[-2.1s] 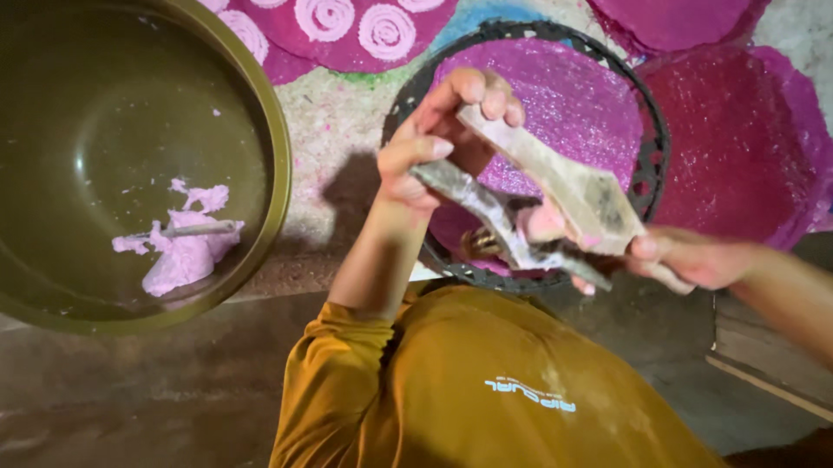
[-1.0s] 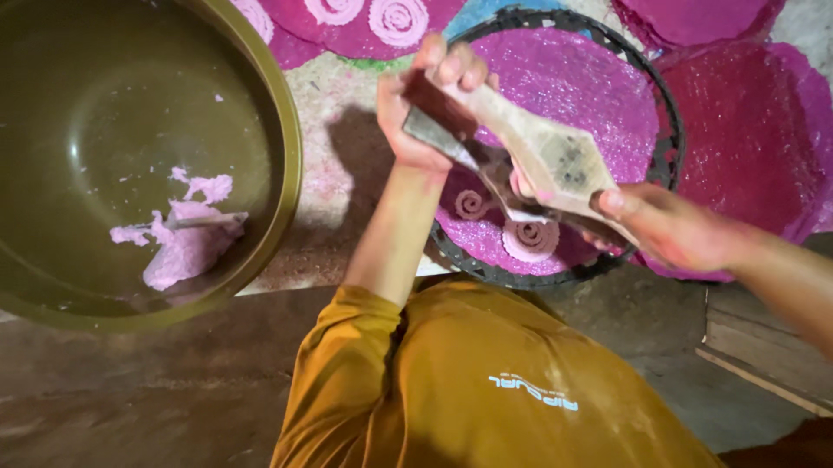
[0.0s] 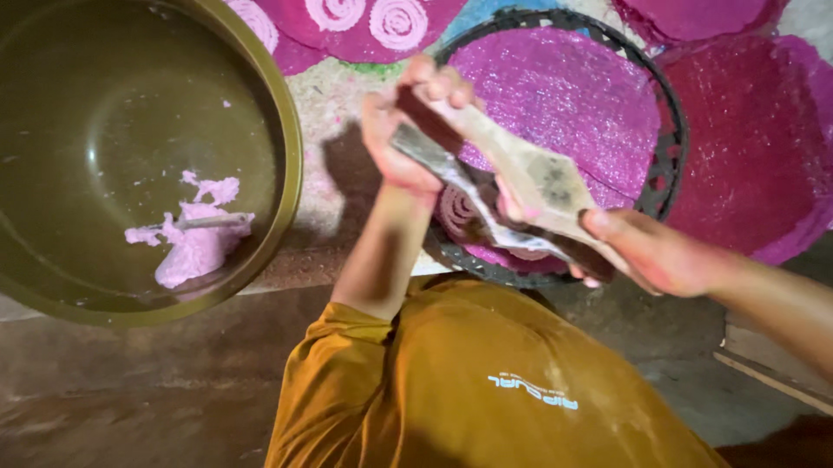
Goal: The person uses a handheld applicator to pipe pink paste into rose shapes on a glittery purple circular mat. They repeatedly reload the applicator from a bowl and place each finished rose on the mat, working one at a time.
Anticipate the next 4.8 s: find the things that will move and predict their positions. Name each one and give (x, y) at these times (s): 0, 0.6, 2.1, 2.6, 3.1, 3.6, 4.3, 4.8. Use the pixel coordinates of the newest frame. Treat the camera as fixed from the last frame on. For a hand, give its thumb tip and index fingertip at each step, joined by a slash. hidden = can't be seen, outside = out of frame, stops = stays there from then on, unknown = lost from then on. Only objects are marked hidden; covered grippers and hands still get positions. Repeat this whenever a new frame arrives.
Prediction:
wooden dough press with brass nozzle: (531, 198) (501, 162) (616, 169) (674, 173) (593, 163) (513, 154) (553, 157) (547, 151)
left hand: (386, 86)/(420, 84) (354, 37)/(388, 33) (453, 231)/(448, 197) (436, 160)/(412, 114) (423, 168)/(374, 122) (379, 71)/(408, 78) (405, 72)/(439, 82) (411, 79)/(453, 78)
right hand: (597, 214)/(570, 258) (566, 181)/(548, 224) (671, 238)/(595, 200) (732, 245)/(625, 206) (647, 212)/(581, 211) (568, 172)/(561, 217) (617, 181)/(608, 213) (617, 180)/(582, 206)

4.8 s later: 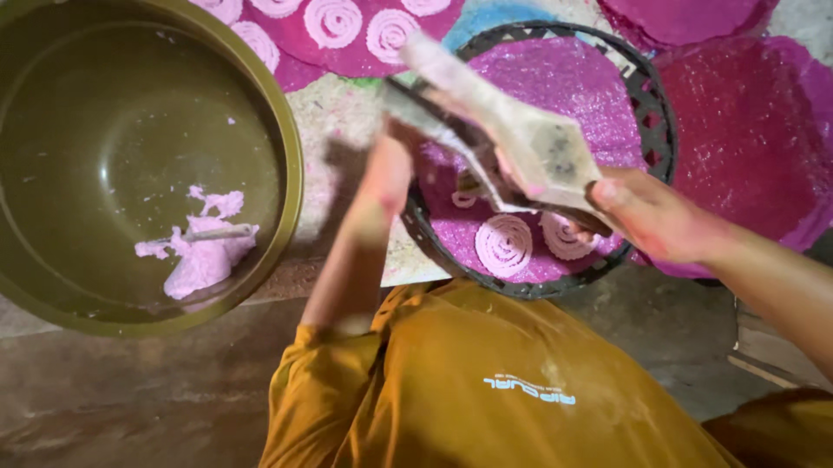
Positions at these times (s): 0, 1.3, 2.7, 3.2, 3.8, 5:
wooden dough press with brass nozzle: (531, 159) (493, 155) (523, 137) (490, 167) (454, 145) (458, 82)
left hand: (399, 94)/(439, 92) (356, 90)/(390, 102) (375, 67)/(407, 80) (349, 88)/(383, 104) (312, 71)/(347, 86) outside/(341, 6)
right hand: (597, 183)/(568, 211) (553, 170)/(555, 208) (573, 151)/(578, 185) (544, 174)/(557, 214) (516, 159)/(522, 199) (513, 94)/(519, 125)

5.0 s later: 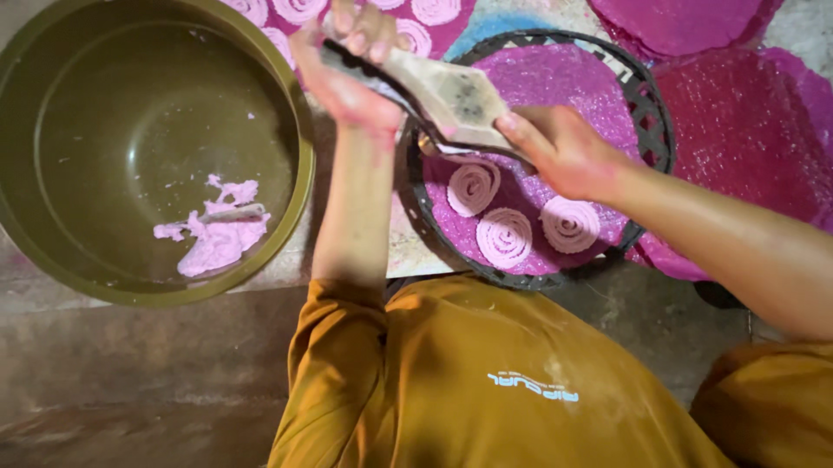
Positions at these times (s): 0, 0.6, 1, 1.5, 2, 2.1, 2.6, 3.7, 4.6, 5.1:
wooden dough press with brass nozzle: (453, 107) (416, 117) (496, 159) (501, 115) (508, 131) (517, 122) (561, 362) (341, 234) (221, 218) outside
pink dough rose: (472, 186) (472, 186) (472, 186) (472, 186) (472, 186) (472, 186) (472, 186) hidden (405, 176) (366, 150)
left hand: (317, 19)/(344, 36) (214, 9)/(271, 40) (355, 63)/(401, 61) (383, 9)/(407, 47) (416, 146)/(417, 128) (426, 161)/(416, 143) (581, 396)/(597, 330) (324, 280)/(345, 261) (245, 271)/(244, 263) (64, 334)/(70, 328)
right hand: (505, 118)/(512, 147) (483, 128)/(479, 144) (554, 165)/(543, 190) (555, 118)/(568, 162) (565, 146)/(553, 185) (570, 137)/(550, 181) (651, 398)/(636, 324) (429, 182)/(421, 160) (405, 203)/(404, 131) (363, 170)/(336, 140)

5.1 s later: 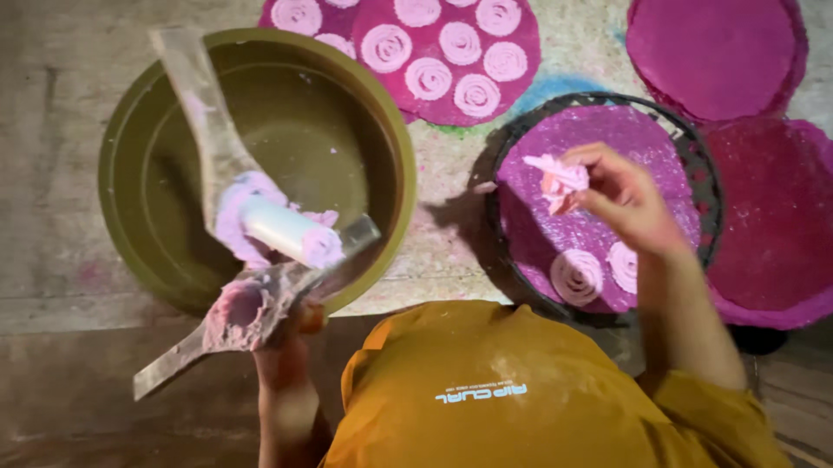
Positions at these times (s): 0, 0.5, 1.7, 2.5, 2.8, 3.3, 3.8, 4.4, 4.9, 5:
wooden dough press with brass nozzle: (254, 266) (151, 299) (152, 271) (124, 235) (136, 266) (136, 288) (133, 274) (228, 242) (118, 281) (96, 282)
small spatula knife: (338, 237) (338, 237) (338, 237) (338, 237) (338, 237) (338, 237) (338, 237) (323, 229) (310, 222) (307, 205)
pink dough rose: (560, 179) (541, 178) (558, 171) hidden hidden hidden (423, 245) (199, 268) hidden hidden
left hand: (295, 293)/(295, 290) (205, 311)/(205, 304) (224, 271)/(211, 265) (165, 248)/(164, 259) (175, 282)/(173, 287) (176, 291)/(175, 296) (181, 282)/(179, 285) (245, 240)/(205, 221) (151, 260)/(57, 270) (137, 256)/(44, 267)
right hand: (574, 195)/(557, 168) (535, 176)/(534, 171) (556, 178)/(571, 176) (313, 191)/(310, 178) (418, 106)/(415, 102) (421, 195)/(420, 190) (441, 242)/(435, 218) (255, 269)/(216, 280) (306, 218)/(303, 210) (337, 211)/(331, 203)

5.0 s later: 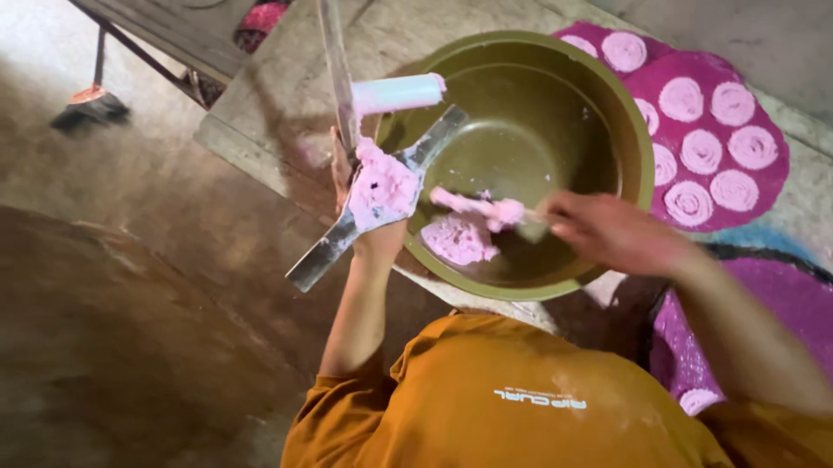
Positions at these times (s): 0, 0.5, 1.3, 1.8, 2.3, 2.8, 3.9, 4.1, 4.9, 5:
wooden dough press with brass nozzle: (377, 172) (434, 132) (418, 114) (439, 113) (442, 121) (458, 167) (445, 114) (428, 105) (463, 113) (466, 119)
small spatula knife: (501, 212) (511, 188) (522, 170) (523, 128) (531, 166) (508, 194) (511, 164) (495, 195) (526, 112) (523, 114)
left hand: (407, 172)/(367, 141) (465, 137)/(457, 147) (442, 114)/(436, 114) (457, 132)/(439, 87) (460, 127)/(427, 75) (466, 181)/(461, 145) (458, 130)/(438, 94) (450, 129)/(437, 98) (482, 172)/(479, 132) (489, 177)/(488, 139)
right hand: (555, 231)/(546, 223) (538, 221)/(532, 193) (553, 210)/(545, 200) (553, 193)/(544, 158) (567, 200)/(550, 175) (578, 206)/(554, 179) (530, 201)/(528, 174) (536, 205)/(528, 173) (543, 146)/(534, 122) (542, 150)/(529, 119)

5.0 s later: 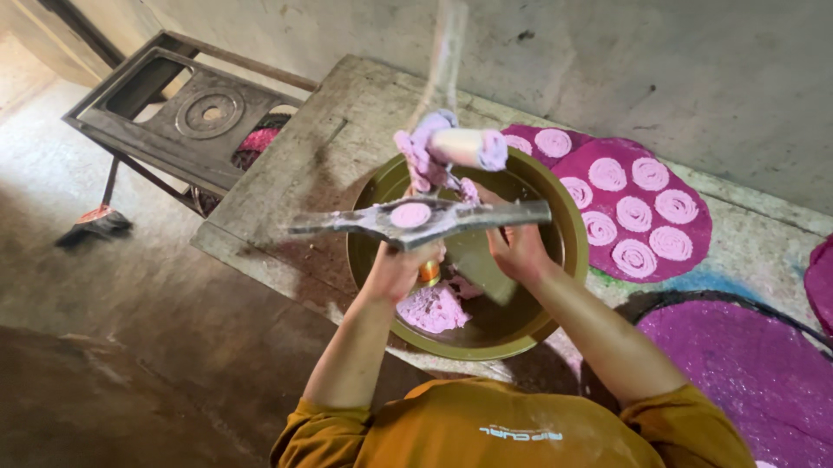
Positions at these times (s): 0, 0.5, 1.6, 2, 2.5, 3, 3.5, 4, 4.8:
wooden dough press with brass nozzle: (419, 198) (340, 201) (806, 415) (777, 400) (745, 383) (786, 400) (812, 391) outside (725, 375)
small spatula knife: (469, 190) (451, 271) (532, 282) stops
left hand: (444, 244)/(440, 213) (376, 238)/(372, 221) (762, 435)/(786, 362) (677, 285)/(718, 284) (653, 280)/(673, 287) (679, 280)/(725, 292) (660, 401)/(697, 382) (501, 299)/(514, 294) (649, 270)/(670, 281)
right hand: (489, 218)/(474, 193) (473, 277)/(460, 248) outside/(807, 454) outside (789, 427)/(765, 464) outside outside/(818, 437) outside (781, 423)/(757, 463)

